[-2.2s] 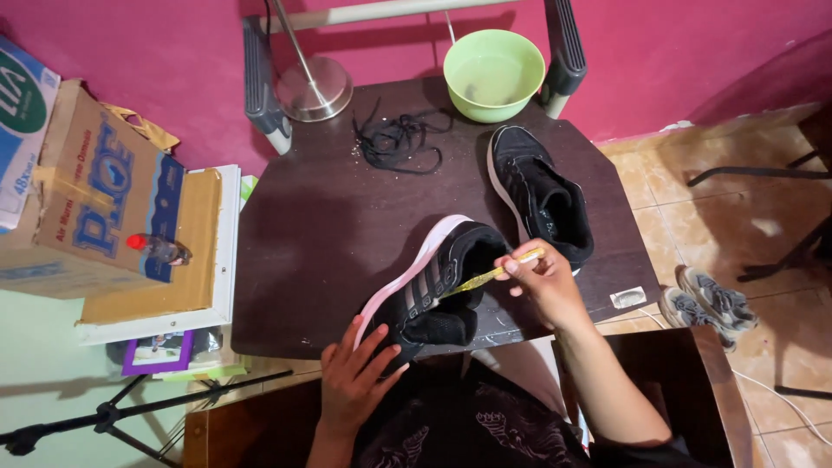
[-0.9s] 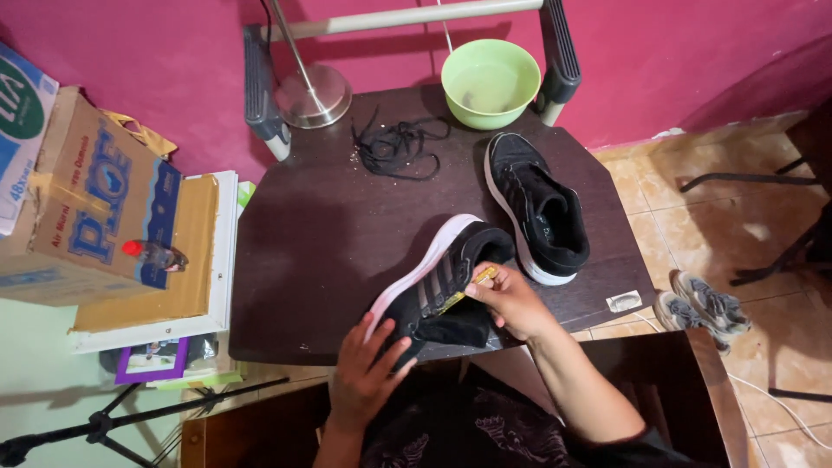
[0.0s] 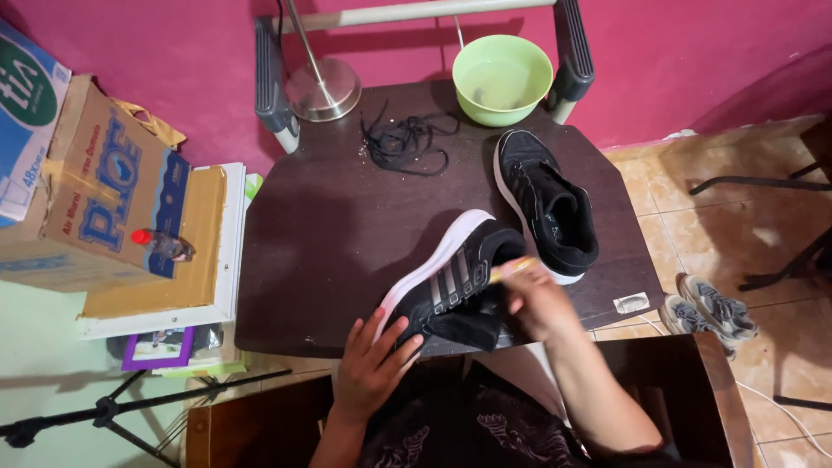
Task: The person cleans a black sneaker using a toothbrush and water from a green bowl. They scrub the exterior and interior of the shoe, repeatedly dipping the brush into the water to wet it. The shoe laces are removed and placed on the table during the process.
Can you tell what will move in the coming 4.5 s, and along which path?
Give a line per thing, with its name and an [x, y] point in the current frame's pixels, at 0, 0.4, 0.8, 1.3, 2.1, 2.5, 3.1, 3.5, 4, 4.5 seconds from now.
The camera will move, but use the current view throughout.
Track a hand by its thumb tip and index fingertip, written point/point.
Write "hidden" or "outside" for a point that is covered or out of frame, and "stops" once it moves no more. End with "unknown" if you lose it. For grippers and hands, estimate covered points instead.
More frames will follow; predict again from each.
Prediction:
black sneaker with white sole: [445, 283] [448, 282] [447, 284] [447, 287] [444, 286] [444, 287] [445, 290] [439, 290] [421, 283] [431, 282]
yellow toothbrush: [501, 273] [497, 281] [477, 300] [481, 301] [490, 298] [494, 285] [482, 302] [483, 302] [529, 272] [500, 274]
left hand: [413, 350]/[420, 339] [412, 350]/[416, 333] [412, 348]/[411, 328] [409, 350]/[407, 324] [407, 351]/[401, 320] [408, 352]/[405, 322] [400, 352]/[399, 321] [393, 348]/[393, 321] [388, 351]/[387, 321] [393, 348]/[401, 322]
right hand: [503, 273]/[506, 271] [500, 279]/[503, 281] [471, 301]/[476, 303] [471, 304]/[474, 306] [493, 301]/[486, 300] [507, 278]/[511, 271] [480, 299]/[488, 300] [490, 298]/[497, 297] [546, 267]/[555, 261] [503, 267]/[509, 269]

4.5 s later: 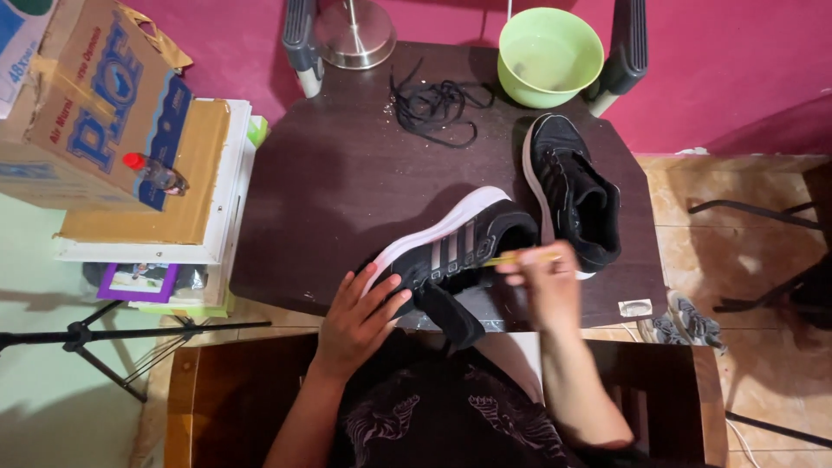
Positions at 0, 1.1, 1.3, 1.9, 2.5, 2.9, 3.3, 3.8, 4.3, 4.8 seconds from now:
yellow toothbrush: [516, 259] [526, 248] [521, 255] [538, 255] [568, 257] [547, 275] [504, 290] [499, 289] [515, 284] [548, 277]
left hand: [400, 315]/[412, 291] [406, 313]/[418, 299] [403, 312]/[416, 296] [401, 314]/[411, 294] [398, 322]/[395, 300] [400, 323]/[405, 305] stops
right hand: [520, 252]/[527, 255] [538, 241]/[537, 244] [527, 251]/[528, 254] [562, 246]/[569, 252] [603, 252]/[614, 274] [581, 257]/[582, 273] [533, 266]/[542, 292] [515, 269]/[531, 299] [538, 264]/[553, 293] [573, 263]/[579, 283]

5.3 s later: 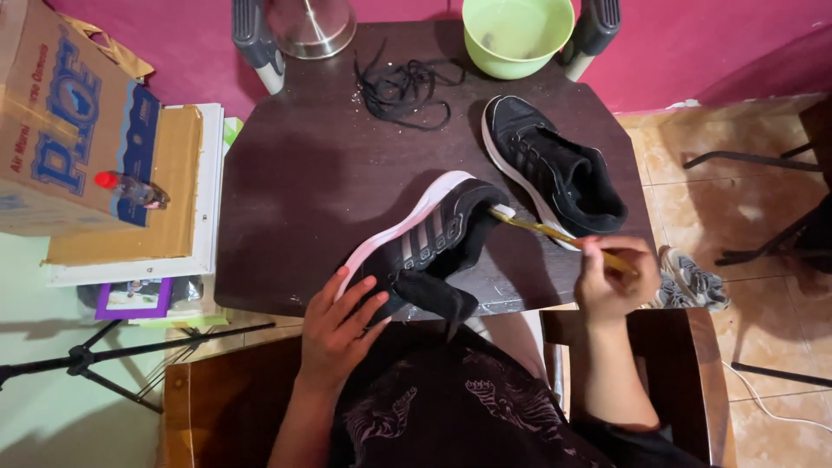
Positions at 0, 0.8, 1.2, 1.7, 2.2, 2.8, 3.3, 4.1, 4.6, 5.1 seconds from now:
black sneaker with white sole: [421, 244] [414, 254] [407, 233] [402, 228] [394, 239] [384, 235] [392, 237] [405, 240] [412, 240] [416, 239]
yellow toothbrush: [564, 238] [555, 249] [643, 267] [557, 234] [428, 226] [387, 230] [411, 247] [438, 253] [458, 257] [487, 245]
left hand: [392, 316]/[391, 295] [386, 326]/[368, 288] [342, 274]/[334, 236] [405, 232]/[348, 180] [332, 222]/[322, 178] [347, 244]/[339, 195] [357, 239]/[343, 193] [377, 229]/[345, 190] [386, 231]/[352, 192] [402, 232]/[363, 193]
right hand: [578, 236]/[595, 254] [565, 275]/[588, 275] [688, 288]/[689, 288] [623, 270]/[624, 277] [469, 256]/[463, 251] [428, 249]/[401, 234] [442, 263]/[410, 253] [471, 278]/[472, 270] [500, 267]/[508, 273] [543, 246]/[546, 255]

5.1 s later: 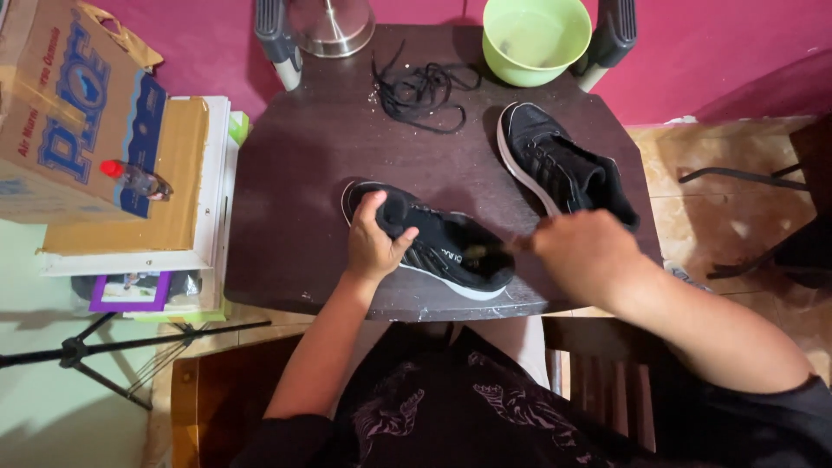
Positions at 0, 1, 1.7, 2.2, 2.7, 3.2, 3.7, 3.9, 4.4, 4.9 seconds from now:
black sneaker with white sole: [428, 241] [438, 240] [439, 242] [436, 250] [442, 244] [337, 191] stops
black sneaker with white sole: [566, 173] [566, 173] [566, 173] [566, 173] [566, 173] [566, 180] [540, 208] [503, 241] [507, 242] [497, 226]
yellow toothbrush: [501, 248] [580, 239] [561, 272] [566, 252] [621, 269] [654, 226] [637, 258] [628, 280] [625, 267] [668, 86]
left hand: [415, 233]/[378, 192] [404, 236]/[424, 224] [440, 226]/[438, 211] [442, 286]/[461, 278] [481, 330]/[459, 311] [337, 276]/[322, 250] [501, 281]/[517, 249] [558, 276]/[556, 245] [479, 226]/[446, 199] [459, 258]/[429, 183]
right hand: [556, 251]/[559, 261] [608, 275]/[603, 250] [580, 306]/[577, 279] [569, 293]/[559, 274] [580, 285]/[603, 304] [589, 247]/[620, 248] [582, 278]/[620, 291] [576, 301]/[616, 304] [581, 292]/[620, 293] [645, 131]/[652, 158]

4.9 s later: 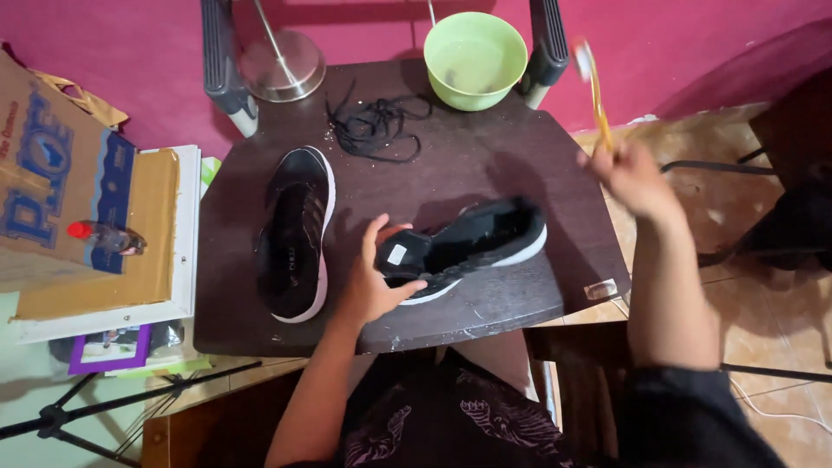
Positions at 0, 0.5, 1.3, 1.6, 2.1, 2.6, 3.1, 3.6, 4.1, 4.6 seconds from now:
yellow toothbrush: [597, 101] [503, 67] [497, 66] [507, 61] [492, 62] [493, 54] [476, 45] [482, 35] [490, 34] [490, 44]
left hand: [424, 285]/[385, 216] [430, 279]/[380, 246] [422, 272]/[388, 234] stops
right hand: [583, 144]/[594, 170] [531, 70]/[529, 68] [520, 66]/[513, 57] [518, 61]/[523, 59] [524, 58]/[513, 51] [500, 45]/[505, 46] [478, 23]/[486, 31] [487, 4]/[498, 21] [503, 23]/[489, 16] [500, 32]/[499, 25]

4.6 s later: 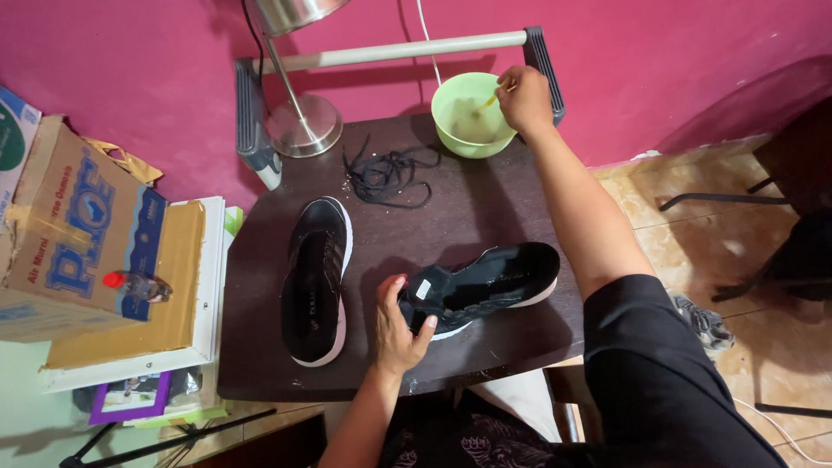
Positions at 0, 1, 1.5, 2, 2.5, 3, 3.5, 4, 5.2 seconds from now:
yellow toothbrush: [491, 100] [499, 102] [496, 106] [500, 105] [504, 107] [515, 107] [522, 110] [533, 125] [508, 120]
right hand: [500, 90]/[498, 84] [530, 97]/[512, 93] [509, 96]/[519, 105] [532, 101]/[516, 99] [527, 97]/[524, 101] [543, 97]/[537, 96] [558, 103]/[539, 96] [555, 133]/[553, 128] [549, 162]/[525, 132]

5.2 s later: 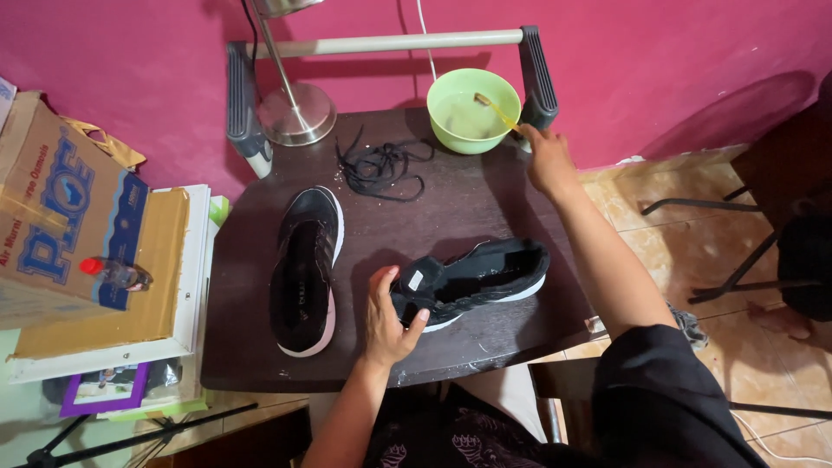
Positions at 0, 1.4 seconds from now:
yellow toothbrush: [503, 116] [504, 90]
right hand: [542, 159]/[519, 129] [542, 139]/[520, 109]

